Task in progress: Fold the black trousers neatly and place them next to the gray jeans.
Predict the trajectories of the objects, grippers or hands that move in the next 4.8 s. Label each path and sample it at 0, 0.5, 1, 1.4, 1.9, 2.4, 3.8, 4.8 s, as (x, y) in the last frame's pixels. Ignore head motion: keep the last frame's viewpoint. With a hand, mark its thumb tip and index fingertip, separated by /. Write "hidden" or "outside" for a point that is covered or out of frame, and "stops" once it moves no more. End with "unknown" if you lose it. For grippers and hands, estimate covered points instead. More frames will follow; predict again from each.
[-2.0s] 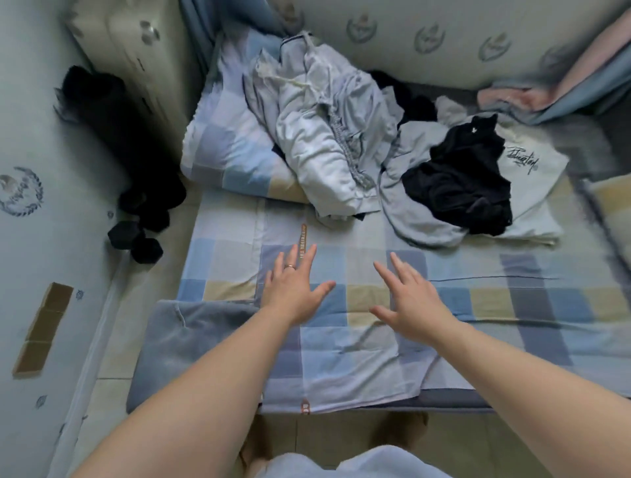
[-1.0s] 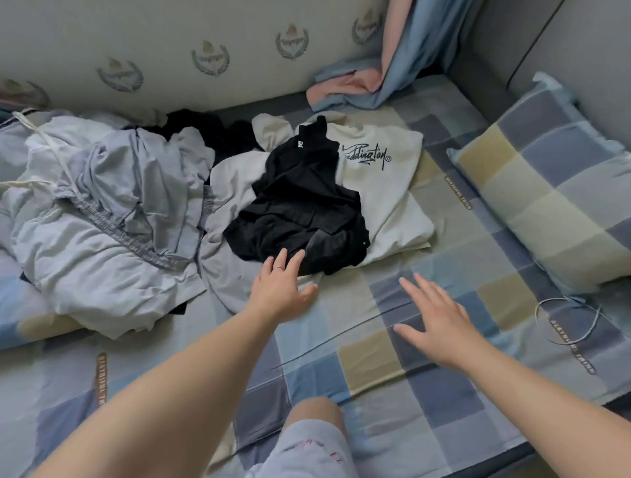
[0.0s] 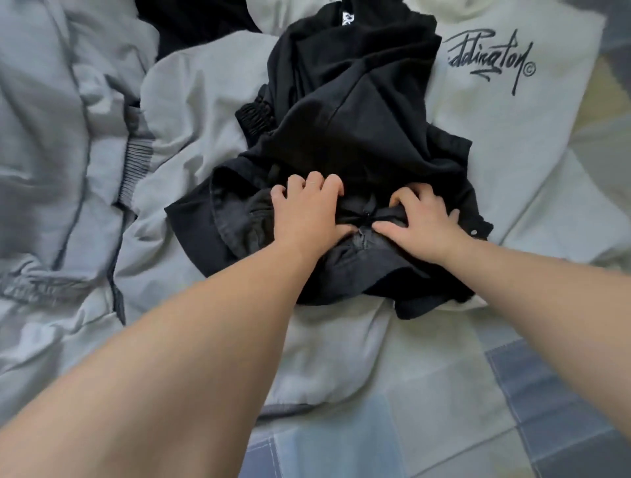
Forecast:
black trousers: (340, 172) outside outside hidden outside outside hidden hidden
left hand: (353, 225)/(336, 192) outside unknown
right hand: (374, 223)/(390, 211) outside unknown

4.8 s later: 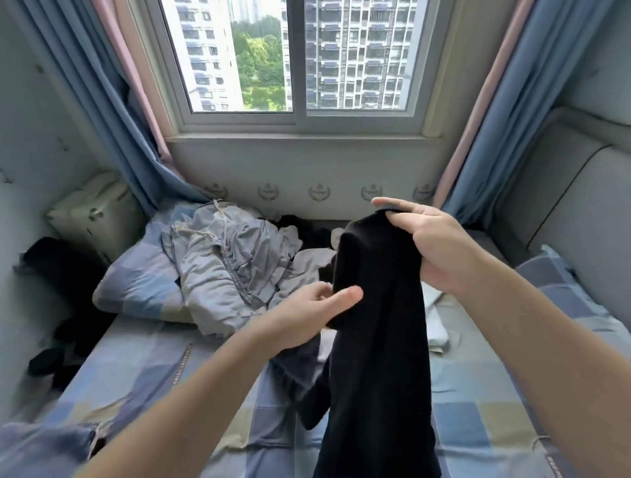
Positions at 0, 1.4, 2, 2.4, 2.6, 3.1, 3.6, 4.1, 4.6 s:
black trousers: (380, 345) (373, 345) (371, 360) (326, 372) (331, 382) (371, 384) (407, 377) (343, 376) (334, 397)
left hand: (364, 292)/(352, 302) (284, 223)/(268, 218) (346, 276)/(356, 284) (325, 246)/(340, 256) (321, 230)/(336, 236) (349, 349)/(345, 327) (355, 352)/(357, 350) (362, 251)/(370, 263) (316, 275)/(298, 268)
right hand: (387, 214)/(370, 202) (382, 259)/(363, 265) (421, 251)/(404, 262) (338, 334)/(348, 315) (327, 321)/(333, 309) (395, 265)/(380, 265) (439, 254)/(411, 260) (377, 320)/(393, 272) (359, 294)/(350, 302)

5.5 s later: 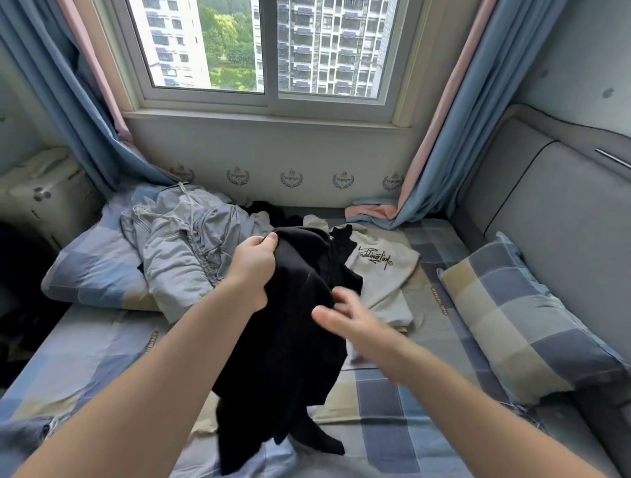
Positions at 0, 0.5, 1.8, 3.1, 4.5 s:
black trousers: (286, 335) (313, 326) (291, 321) (292, 329) (284, 285)
left hand: (274, 233)/(284, 245) (292, 237)/(288, 247) (229, 234)/(239, 231) (173, 280)/(178, 274) (147, 182)/(167, 177)
right hand: (311, 308)/(324, 290) (346, 262)/(337, 263) (333, 288)/(340, 283) (404, 273)/(396, 268) (390, 190)/(388, 185)

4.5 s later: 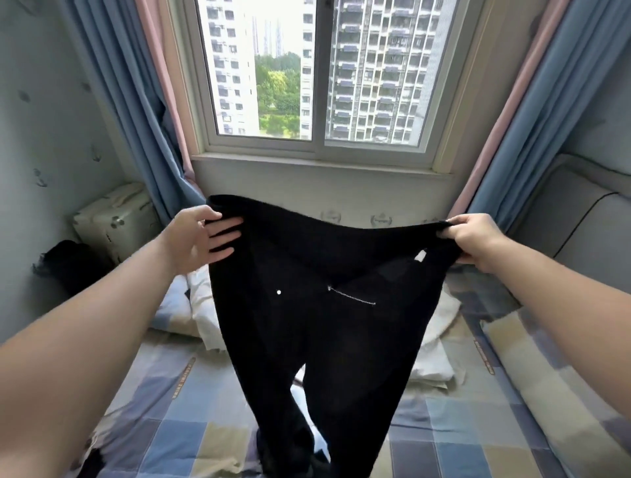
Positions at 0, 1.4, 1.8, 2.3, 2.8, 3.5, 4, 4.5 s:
black trousers: (330, 320) (323, 107) (361, 104) (289, 106) (167, 68) hidden (71, 337) (260, 289)
left hand: (220, 218)/(235, 215) outside (364, 1)/outside outside outside unknown
right hand: (437, 236)/(435, 231) outside outside outside/(350, 24) outside unknown

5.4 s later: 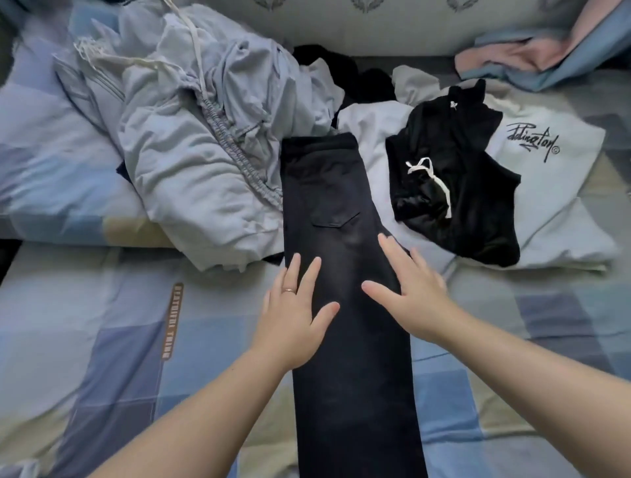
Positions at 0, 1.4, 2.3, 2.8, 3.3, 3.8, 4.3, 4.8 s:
black trousers: (347, 315) outside hidden hidden outside (371, 475) (362, 444) (362, 451)
left hand: (334, 299)/(316, 254) outside unknown
right hand: (366, 279)/(380, 231) outside unknown

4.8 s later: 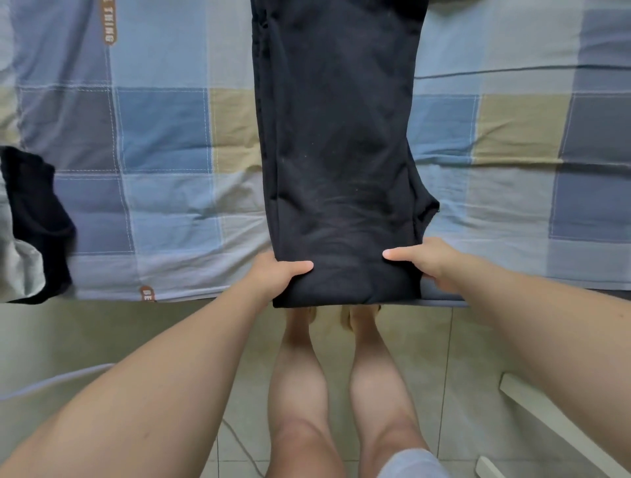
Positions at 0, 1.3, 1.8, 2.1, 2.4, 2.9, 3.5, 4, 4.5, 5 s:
black trousers: (340, 153) (350, 133) (342, 148) (342, 148) (342, 149) (344, 188) hidden outside outside outside
left hand: (311, 265)/(302, 257) (334, 71)/(310, 59) (329, 154)/(313, 109) (301, 143)/(254, 112) (294, 124)/(274, 138) (219, 129)/(235, 175) unknown
right hand: (379, 255)/(395, 248) (377, 75)/(393, 65) (351, 149)/(367, 106) (388, 149)/(422, 124) (390, 137)/(390, 143) (454, 143)/(439, 147) unknown

